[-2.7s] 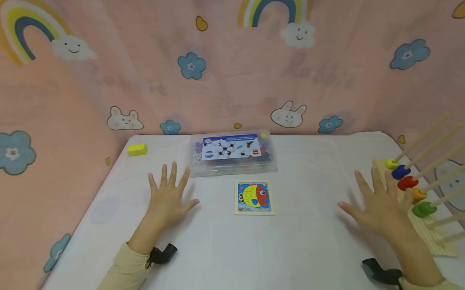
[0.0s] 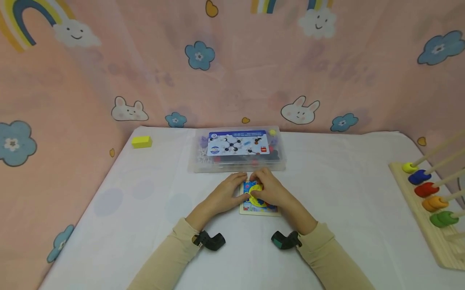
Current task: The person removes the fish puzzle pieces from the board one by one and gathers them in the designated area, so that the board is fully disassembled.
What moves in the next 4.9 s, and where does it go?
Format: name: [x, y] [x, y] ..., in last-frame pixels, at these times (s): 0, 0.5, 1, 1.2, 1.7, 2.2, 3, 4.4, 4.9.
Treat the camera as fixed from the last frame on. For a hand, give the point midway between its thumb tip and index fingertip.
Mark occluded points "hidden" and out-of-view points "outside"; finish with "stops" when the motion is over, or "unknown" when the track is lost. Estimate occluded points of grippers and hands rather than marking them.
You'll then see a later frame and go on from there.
blue corner puzzle piece: [249, 188] [249, 187] [249, 186] [249, 186] [255, 185] [277, 175] [308, 175] stops
right hand: [257, 186] [257, 186] [256, 184] [256, 184] [261, 182] [285, 172] [315, 173] [311, 172] [291, 175]

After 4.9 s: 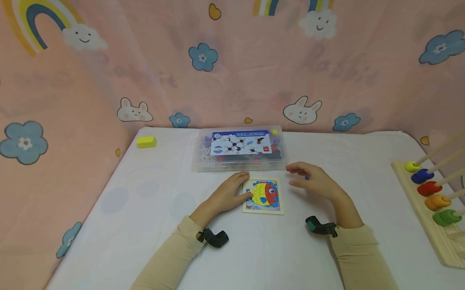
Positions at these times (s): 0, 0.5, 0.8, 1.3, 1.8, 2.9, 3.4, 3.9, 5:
yellow, red and blue edge puzzle piece: [262, 186] [262, 186] [262, 186] [261, 185] [260, 185] [261, 184] [280, 182] [304, 179] [328, 178]
right hand: [293, 174] [271, 182] [268, 185] [268, 186] [268, 185] [269, 183] [287, 180] [312, 177] [337, 176]

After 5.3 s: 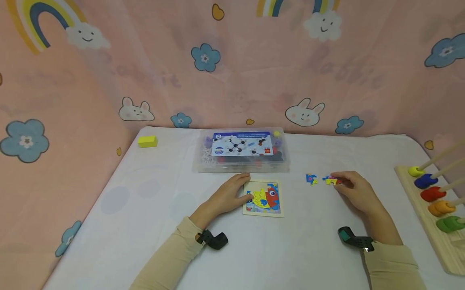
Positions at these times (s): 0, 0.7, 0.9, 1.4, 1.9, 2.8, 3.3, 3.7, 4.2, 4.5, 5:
right hand: [339, 179] [339, 176] [339, 176] [328, 175] [310, 178] [277, 187] [277, 189] [278, 188] [278, 188] stops

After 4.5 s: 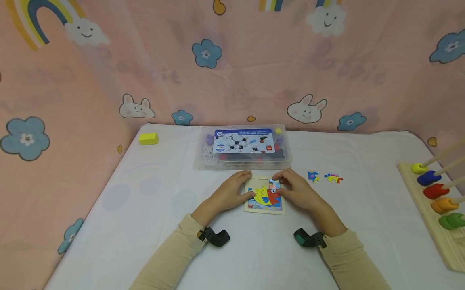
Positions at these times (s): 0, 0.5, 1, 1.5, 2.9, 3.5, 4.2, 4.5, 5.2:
blue and red fish-eye puzzle piece: [275, 185] [275, 184] [283, 182] [313, 178] [352, 181] stops
right hand: [280, 184] [281, 182] [288, 179] [319, 178] [358, 178] [360, 174] [321, 177] [305, 180] [265, 188]

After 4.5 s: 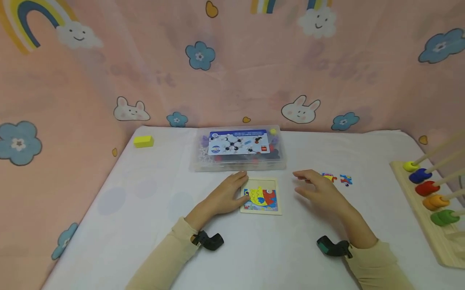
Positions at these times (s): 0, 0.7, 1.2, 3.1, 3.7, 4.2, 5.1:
yellow and blue fish-tail puzzle piece: [251, 195] [251, 195] [250, 194] [251, 193] [263, 189] [289, 190] [311, 190]
right hand: [300, 180] [260, 188] [254, 194] [255, 192] [267, 187] [294, 189] [315, 189]

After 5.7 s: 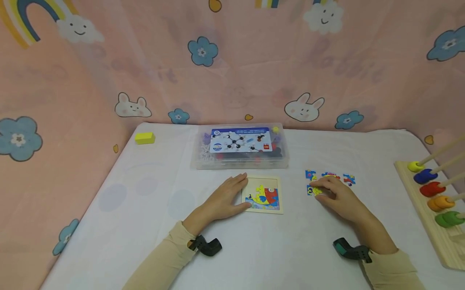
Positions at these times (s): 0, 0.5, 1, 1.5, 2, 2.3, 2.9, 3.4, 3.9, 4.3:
right hand: [317, 190] [317, 188] [309, 188] [287, 190] [269, 190] stops

